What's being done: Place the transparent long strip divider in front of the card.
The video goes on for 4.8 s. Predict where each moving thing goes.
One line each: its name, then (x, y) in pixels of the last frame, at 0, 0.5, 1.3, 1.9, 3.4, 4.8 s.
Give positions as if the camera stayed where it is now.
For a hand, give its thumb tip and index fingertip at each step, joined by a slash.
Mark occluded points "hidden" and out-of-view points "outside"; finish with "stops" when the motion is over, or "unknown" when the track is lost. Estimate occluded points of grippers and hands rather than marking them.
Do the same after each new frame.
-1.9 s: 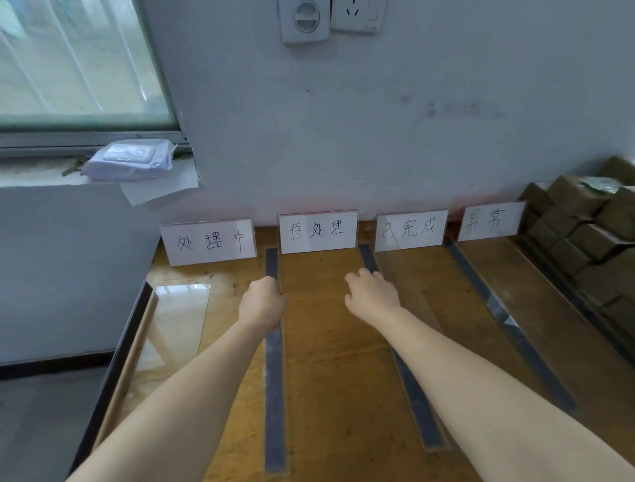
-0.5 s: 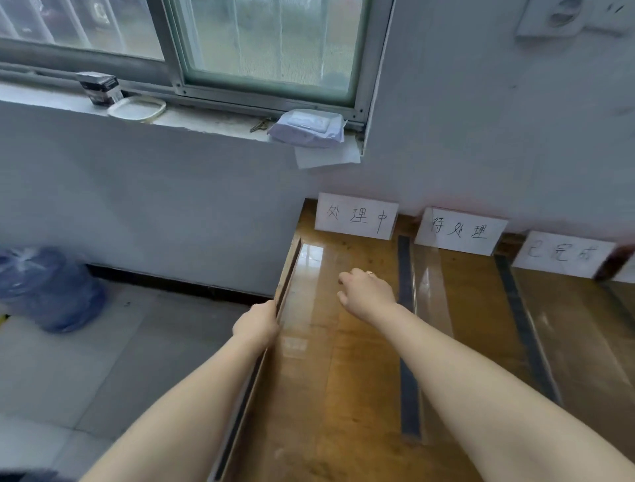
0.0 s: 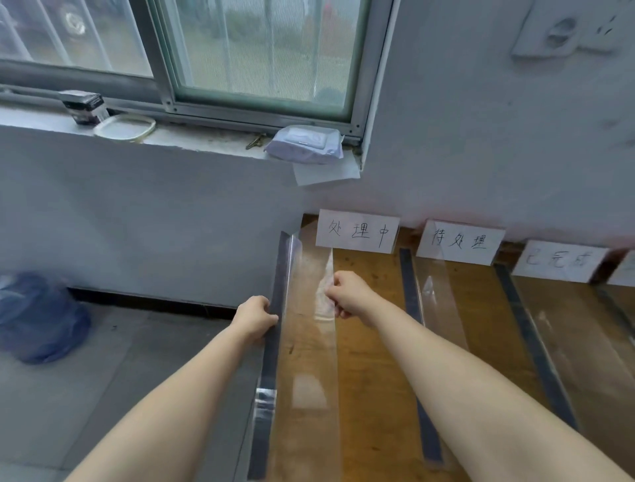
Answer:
transparent strip divider with dark base: (293, 343) (297, 329) (301, 337) (303, 332) (356, 358) (356, 358)
left hand: (271, 318)/(270, 315) (300, 283)/(296, 284) (318, 291)/(322, 272) (324, 291)/(326, 273) (476, 347)/(469, 299) (487, 352)/(486, 312)
right hand: (337, 294)/(330, 295) (322, 262)/(320, 269) (449, 314)/(453, 272) (455, 315)/(456, 274) (629, 372)/(620, 357) (631, 373)/(622, 354)

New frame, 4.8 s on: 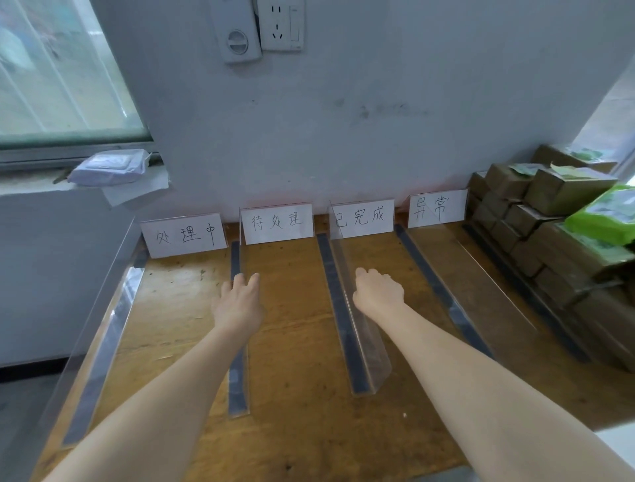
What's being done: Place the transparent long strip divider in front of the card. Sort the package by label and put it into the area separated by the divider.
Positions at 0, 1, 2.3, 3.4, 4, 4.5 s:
bright green mailer bag: (607, 217) (607, 217) outside outside (577, 173) (531, 171)
left hand: (252, 305)/(254, 273) (583, 241)/(571, 244) outside/(629, 199) outside (592, 175)/(574, 171) (545, 169)/(528, 166)
right hand: (360, 289)/(359, 277) outside outside outside (632, 208)/(626, 193) (599, 192)/(599, 171)

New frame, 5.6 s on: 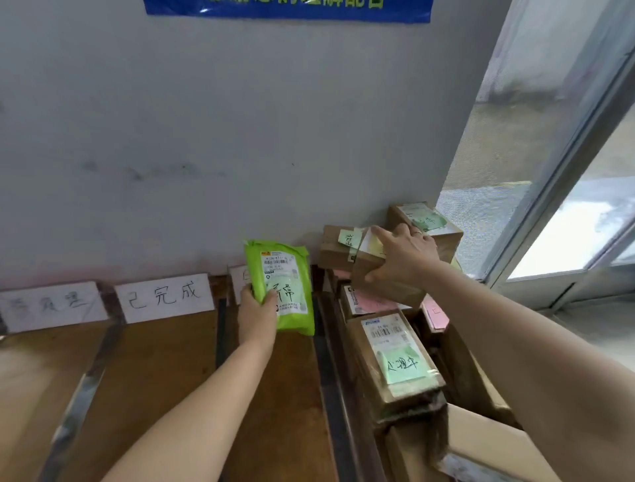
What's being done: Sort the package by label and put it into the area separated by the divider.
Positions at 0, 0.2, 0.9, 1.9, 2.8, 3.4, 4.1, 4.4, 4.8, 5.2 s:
bright green mailer bag: (281, 286) (296, 316) (296, 319) (297, 327) stops
small cardboard box with yellow 已完成 note: (389, 266) (393, 275) (395, 285) (271, 354) (130, 330) (131, 334) (127, 334) stops
left hand: (272, 287)/(261, 282) (282, 316)/(274, 313) (305, 363)/(314, 321) (270, 336)/(265, 330) outside/(8, 360) (47, 362)/(55, 370) (68, 365)/(75, 358) (70, 345)/(75, 331) (209, 296)/(216, 287) (345, 269)/(345, 261)
right hand: (363, 279)/(372, 225) (366, 285)/(376, 232) (369, 290)/(381, 240) (283, 399)/(251, 291) (101, 338)/(156, 317) (113, 330)/(153, 315) (120, 328)/(148, 311) (151, 332)/(166, 307) (284, 298)/(290, 276) (410, 265)/(409, 253)

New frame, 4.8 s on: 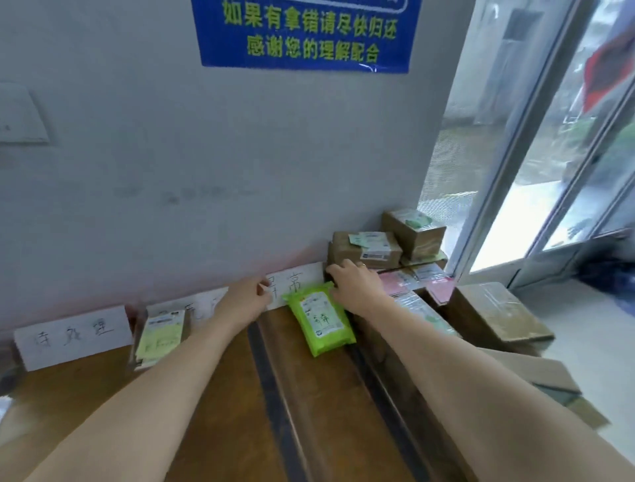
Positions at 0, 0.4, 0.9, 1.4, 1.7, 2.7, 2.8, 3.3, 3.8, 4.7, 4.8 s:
cardboard box with green 待处理 note: (365, 249) (365, 249) (361, 250) (349, 256) (356, 258) (372, 232) (373, 233) (332, 226) (212, 287) (220, 297) (227, 299)
cardboard box with green 异常 note: (414, 233) (414, 233) (414, 233) (414, 233) (414, 233) (408, 235) (410, 233) (381, 223) (303, 301) (282, 312) (281, 315)
left hand: (268, 292)/(269, 285) (370, 260)/(367, 255) (356, 245)/(350, 236) (344, 236)/(337, 227) (359, 235)/(354, 236) (367, 224)/(367, 230) (368, 225)/(368, 230) (326, 218)/(314, 227) (195, 282)/(183, 285) (207, 296)/(195, 295) (213, 296)/(202, 296)
right hand: (332, 285)/(330, 269) (418, 252)/(414, 243) (386, 251)/(381, 232) (363, 266)/(354, 224) (372, 260)/(356, 217) (400, 228)/(407, 218) (403, 227)/(410, 216) (376, 226)/(383, 206) (287, 298)/(305, 272) (262, 306)/(283, 285) (262, 309)/(283, 287)

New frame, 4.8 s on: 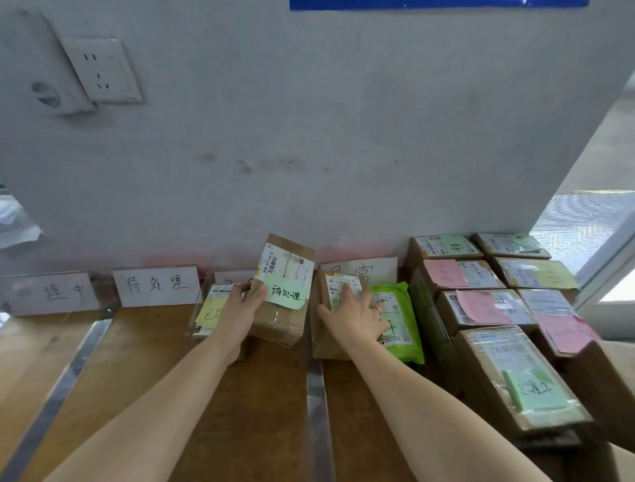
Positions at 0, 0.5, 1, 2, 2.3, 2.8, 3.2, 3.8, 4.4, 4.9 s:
cardboard box with green 待处理 note: (283, 288) (285, 304) (287, 304) (130, 320) (170, 325) (179, 326) (172, 328) stops
cardboard box with green 异常 note: (340, 314) (348, 322) stops
left hand: (268, 283)/(259, 280) (271, 302)/(262, 299) (272, 300)/(261, 297) (103, 321)/(107, 324) (148, 323)/(150, 326) (163, 313)/(159, 304) (230, 283)/(230, 267) (451, 291)/(444, 283) (529, 360)/(521, 326) outside/(631, 351)
right hand: (319, 304)/(347, 284) (334, 314)/(346, 297) (345, 314)/(351, 298) (179, 286)/(185, 273) (199, 282)/(205, 268) (226, 283)/(233, 268) (311, 278)/(312, 261) (524, 306)/(517, 287) (590, 348)/(603, 317) outside

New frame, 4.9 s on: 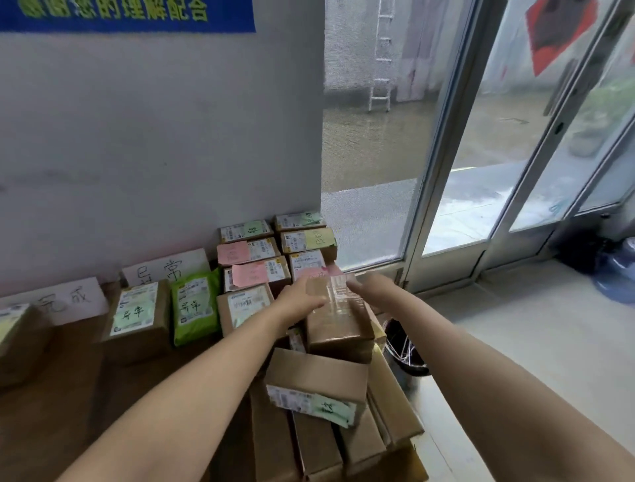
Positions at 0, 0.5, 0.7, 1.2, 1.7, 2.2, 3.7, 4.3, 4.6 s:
taped cardboard box with yellow note: (338, 316) (325, 290) (331, 277) (346, 291) (346, 289) (345, 290) (268, 253) outside outside
cardboard box with green 处理中 note: (246, 310) (246, 310) (246, 310) (246, 310) (255, 326) (255, 323) (189, 282) outside outside
left hand: (325, 301)/(318, 279) (309, 260)/(283, 265) (314, 251)/(303, 257) (327, 281)/(329, 278) (257, 304)/(253, 300) (294, 313)/(259, 289) (229, 289)/(177, 255) outside outside
right hand: (344, 276)/(364, 285) (344, 276)/(339, 260) (352, 278)/(353, 260) (359, 271)/(360, 257) (320, 280)/(346, 244) (320, 280)/(342, 246) (246, 254)/(267, 208) outside outside/(3, 292)

